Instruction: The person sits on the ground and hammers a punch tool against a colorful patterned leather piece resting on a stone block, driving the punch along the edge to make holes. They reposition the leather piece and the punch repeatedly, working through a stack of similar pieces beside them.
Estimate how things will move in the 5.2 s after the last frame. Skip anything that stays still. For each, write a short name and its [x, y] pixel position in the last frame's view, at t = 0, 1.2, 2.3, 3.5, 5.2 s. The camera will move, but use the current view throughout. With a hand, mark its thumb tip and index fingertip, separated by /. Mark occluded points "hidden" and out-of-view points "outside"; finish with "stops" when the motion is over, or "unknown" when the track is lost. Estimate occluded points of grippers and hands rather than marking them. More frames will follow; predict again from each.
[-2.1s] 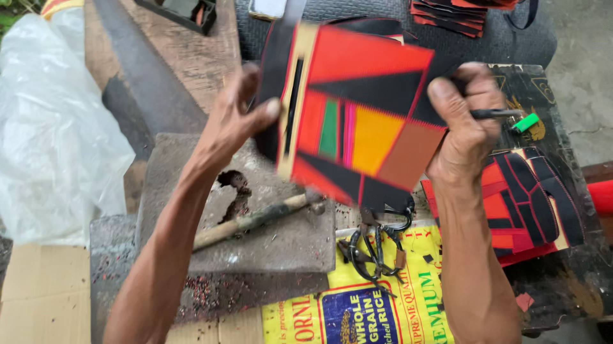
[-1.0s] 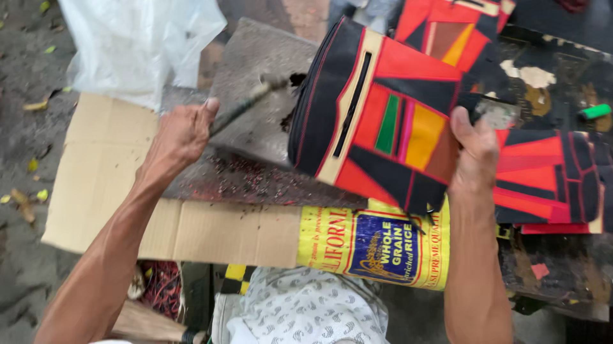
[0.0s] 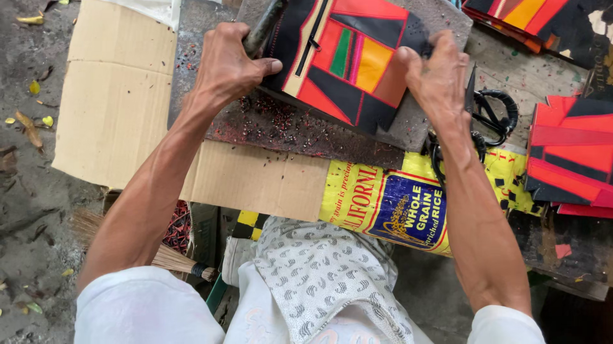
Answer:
ball-peen hammer with wooden handle: [262, 27] [248, 9] [241, 2] [240, 32] outside
slim dark metal punch: [429, 52] [304, 60] [295, 56] stops
left hand: [278, 67]/[254, 59] [274, 28]/[243, 40] [253, 32]/[232, 23] [248, 56]/[216, 56] outside
right hand: [403, 46]/[431, 41] [294, 61]/[298, 64] [281, 61]/[289, 64] [281, 58]/[293, 63] [284, 66]/[294, 65]

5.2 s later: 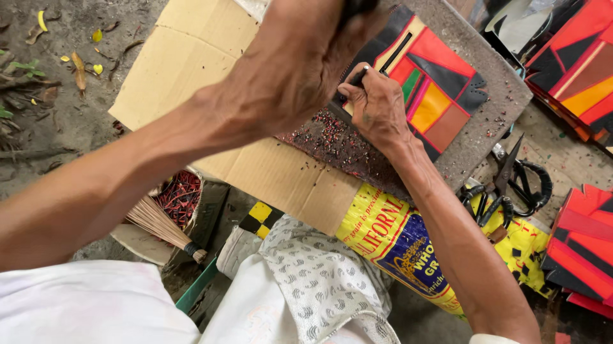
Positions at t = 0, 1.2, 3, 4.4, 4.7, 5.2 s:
ball-peen hammer with wooden handle: [352, 8] [351, 65] hidden [343, 83] [359, 56] [351, 65]
slim dark metal punch: [354, 80] [375, 102] [359, 89] [364, 96] stops
left hand: [384, 29]/[364, 22] [348, 95]/[343, 73] [349, 36]/[358, 26] [359, 92]/[324, 82] [360, 82]/[342, 71] [356, 61]/[338, 57]
right hand: [342, 84]/[351, 87] [365, 97]/[371, 100] [347, 89]/[359, 91] [353, 95]/[362, 97] [353, 96]/[363, 95] [352, 93]/[360, 88]

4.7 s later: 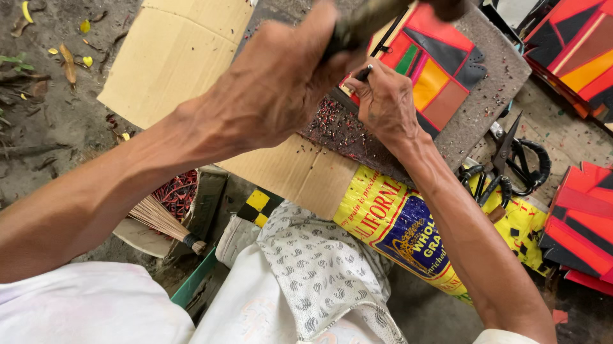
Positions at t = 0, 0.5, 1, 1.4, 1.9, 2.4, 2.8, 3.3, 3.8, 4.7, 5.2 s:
colorful patchwork leather piece with green stripe and zipper: [412, 63] [412, 63] [412, 63] [412, 63] [412, 63] [412, 63] [412, 63] [412, 63] [412, 63] [395, 65] [384, 56]
ball-peen hammer with wooden handle: [352, 29] [345, 39] [311, 58] [318, 58] [349, 61] [343, 60] [332, 55] [356, 46] [353, 7] [288, 68] [277, 81]
slim dark metal punch: [360, 76] [359, 74] [382, 79] [379, 80] [368, 80] [365, 77] [382, 79] [378, 82] [375, 82] [473, 112] [465, 97]
left hand: [355, 56]/[335, 46] [350, 33]/[331, 32] [316, 79]/[280, 80] [319, 77]/[286, 78] [354, 76]/[322, 64] [346, 81]/[316, 73] [332, 77]/[296, 75] [352, 68]/[323, 63] [374, 19]/[382, 13] [327, 61]/[307, 37] [329, 79]/[299, 28]
right hand: [348, 78]/[359, 77] [347, 75]/[356, 70] [371, 77]/[376, 83] [366, 79]/[372, 82] [357, 81]/[365, 80] [354, 84]/[362, 77] [369, 79]/[377, 82] [364, 83]/[372, 89] [359, 86]/[374, 91] [477, 100]/[467, 107] [460, 82]/[452, 95]

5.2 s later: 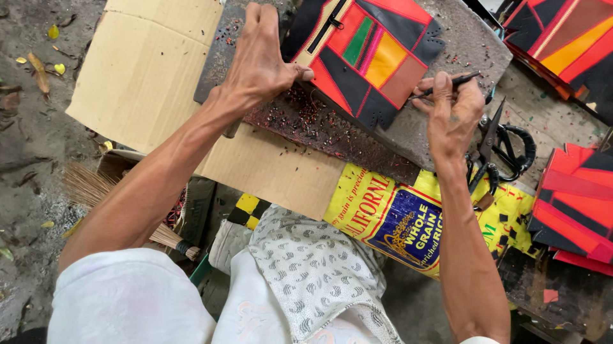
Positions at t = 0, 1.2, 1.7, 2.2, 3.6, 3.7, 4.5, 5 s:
ball-peen hammer with wooden handle: [257, 80] [331, 60] [334, 59] [343, 56] [255, 5] [251, 12] [323, 59] [329, 17]
slim dark metal punch: [448, 85] [446, 92] [428, 86] [382, 90] [355, 68] [356, 70] [348, 71] [346, 67]
left hand: [310, 75]/[275, 23] [323, 97]/[320, 60] [324, 95]/[322, 58] [330, 91]/[324, 58] [284, 17]/[262, 3] [279, 24]/[262, 1] [335, 70]/[307, 56] [322, 43]/[302, 26]
right hand: [442, 70]/[435, 83] [418, 89]/[437, 84] [399, 94]/[434, 79] [411, 61]/[394, 76] [346, 64]/[351, 68] [346, 64]/[351, 67] [338, 72]/[341, 69] [333, 67]/[345, 70]

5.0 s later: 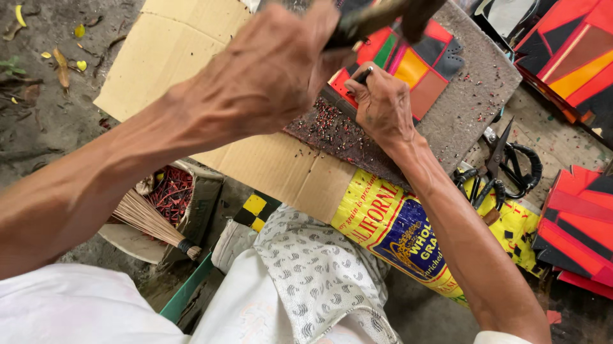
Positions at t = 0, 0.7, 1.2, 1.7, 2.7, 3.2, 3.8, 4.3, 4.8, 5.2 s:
ball-peen hammer with wooden handle: [352, 29] [306, 83] [305, 82] [307, 77] [365, 12] [314, 63] [318, 88] [317, 79] [375, 40] [360, 22]
slim dark metal punch: [361, 78] [365, 79] [374, 82] [370, 82] [366, 80] [363, 79] [377, 88] [373, 88] [370, 89] [366, 88]
left hand: [345, 52]/[326, 35] [307, 100]/[281, 96] [303, 99]/[279, 99] [307, 93]/[285, 90] [373, 28]/[364, 23] [315, 84]/[288, 84] [314, 110]/[293, 100] [316, 92]/[295, 91] [371, 68]/[359, 39] [373, 34]/[360, 34]
right hand: [349, 78]/[359, 81] [355, 77]/[363, 80] [363, 79]/[367, 86] [357, 81]/[363, 86] [352, 80]/[362, 88] [357, 85]/[361, 83] [369, 85]/[371, 90] [364, 85]/[371, 90] [359, 88]/[367, 92] [357, 90]/[366, 95]

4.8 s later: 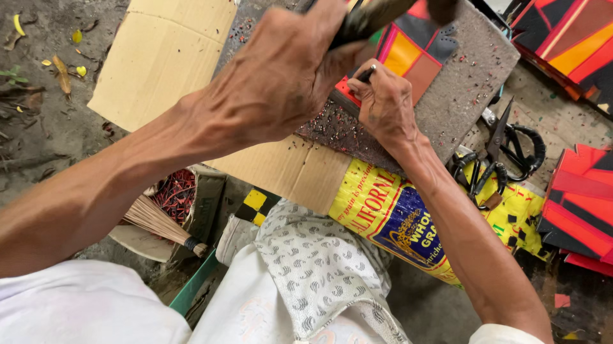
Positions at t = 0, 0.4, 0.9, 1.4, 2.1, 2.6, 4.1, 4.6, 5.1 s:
ball-peen hammer with wooden handle: [360, 23] [342, 5] [303, 80] [318, 88] [312, 86] [349, 69] [317, 92] [316, 97] [315, 96]
slim dark metal punch: [364, 76] [361, 76] [366, 75] [381, 81] [375, 83] [368, 84] [399, 71] [431, 79] [438, 88]
left hand: [358, 53]/[344, 23] [356, 17]/[343, 17] [300, 92]/[280, 93] [313, 106]/[293, 101] [310, 103]/[285, 97] [351, 79]/[324, 61] [311, 105]/[291, 101] [306, 113]/[290, 107] [305, 115]/[287, 107]
right hand: [354, 76]/[361, 80] [351, 78]/[361, 83] [359, 77]/[361, 78] [372, 82]/[374, 86] [364, 81]/[369, 86] [360, 84]/[364, 82] [395, 62]/[394, 78] [429, 85]/[420, 90] [418, 87]/[431, 75]

